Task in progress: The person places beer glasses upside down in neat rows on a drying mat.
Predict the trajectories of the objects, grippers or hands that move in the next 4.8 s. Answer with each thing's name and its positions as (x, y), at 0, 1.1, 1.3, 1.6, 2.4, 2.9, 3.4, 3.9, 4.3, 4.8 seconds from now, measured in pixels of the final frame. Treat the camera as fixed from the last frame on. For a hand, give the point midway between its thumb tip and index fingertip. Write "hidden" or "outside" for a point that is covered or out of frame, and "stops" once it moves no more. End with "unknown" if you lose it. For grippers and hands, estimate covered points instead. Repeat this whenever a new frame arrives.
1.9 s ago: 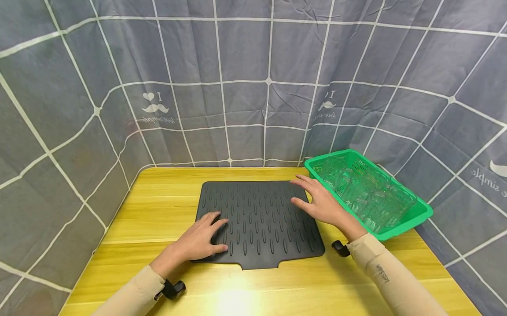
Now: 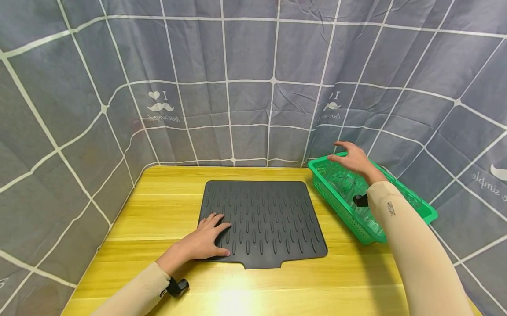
clear glass beer mug: (341, 177) (341, 177) (341, 177) (339, 174) (339, 171) (339, 168) (339, 164) (338, 161) (333, 160) (325, 162)
right hand: (329, 149) (331, 161) (330, 163) (329, 163) (331, 160) (336, 157) (340, 153) (341, 147) (340, 145) (336, 149)

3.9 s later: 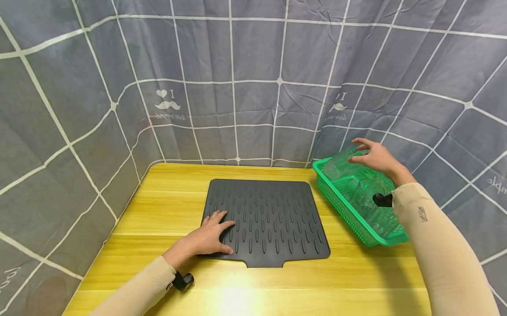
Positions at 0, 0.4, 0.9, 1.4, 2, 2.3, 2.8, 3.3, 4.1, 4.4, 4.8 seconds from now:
clear glass beer mug: (343, 162) (339, 161) (331, 163) (324, 169) (313, 178) (309, 182) (302, 190) (293, 195) (281, 202) (276, 203) (273, 204)
right hand: (347, 149) (346, 147) (342, 150) (336, 157) (327, 166) (323, 171) (317, 179) (309, 186) (295, 193) (291, 195) (287, 196)

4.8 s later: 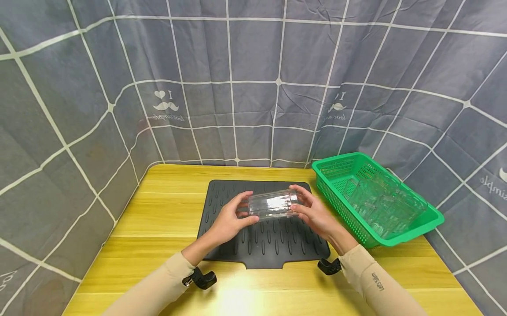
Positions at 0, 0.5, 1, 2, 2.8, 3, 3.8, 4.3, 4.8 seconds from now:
clear glass beer mug: (272, 205) (270, 203) (266, 202) (240, 192) (228, 186) (226, 185) (220, 180) stops
left hand: (253, 206) (251, 202) (248, 199) (223, 186) (215, 180) (213, 177) (216, 169) stops
right hand: (287, 197) (286, 197) (285, 197) (297, 198) (306, 207) (308, 207) (318, 200) (332, 186) (344, 177)

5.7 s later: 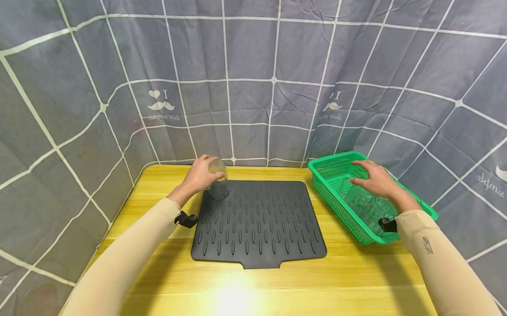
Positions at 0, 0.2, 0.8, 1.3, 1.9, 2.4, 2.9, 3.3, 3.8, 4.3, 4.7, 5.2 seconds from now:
left hand: (219, 166) (221, 166) (223, 167) (225, 167) (226, 167) (226, 168) (226, 167) (221, 169) (220, 176) (228, 197) (230, 210) (226, 222)
right hand: (349, 171) (349, 172) (349, 176) (345, 183) (343, 185) (340, 184) (339, 186) unknown

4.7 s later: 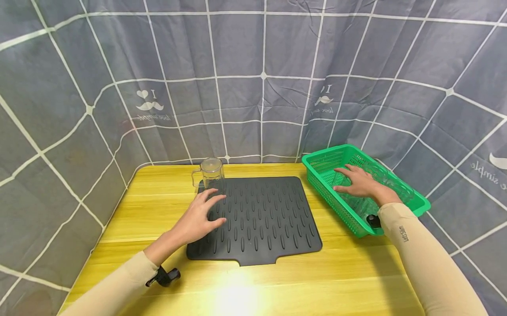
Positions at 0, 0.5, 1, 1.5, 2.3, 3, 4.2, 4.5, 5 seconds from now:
clear glass beer mug: hidden hidden hidden hidden (349, 184) (347, 179) (339, 163) (333, 164) (323, 166)
left hand: (224, 209) (220, 222) (218, 233) (219, 235) stops
right hand: (332, 179) (332, 178) (332, 178) (334, 176) (340, 177) (341, 170) (346, 149) (342, 149) (332, 153)

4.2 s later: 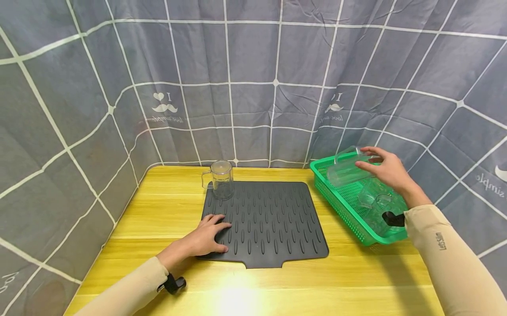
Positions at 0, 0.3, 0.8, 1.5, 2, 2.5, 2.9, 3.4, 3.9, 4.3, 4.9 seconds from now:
clear glass beer mug: (349, 170) (342, 170) (332, 172) (320, 176) (311, 181) (303, 189) (297, 192) (290, 196) (285, 199) (284, 199) (282, 195)
left hand: (227, 238) (228, 237) (227, 237) (228, 236) (230, 233) (237, 224) (248, 213) (260, 202) (265, 196) (267, 195) (268, 189)
right hand: (356, 156) (352, 156) (341, 159) (332, 164) (322, 169) (314, 177) (307, 181) (301, 185) (296, 187) stops

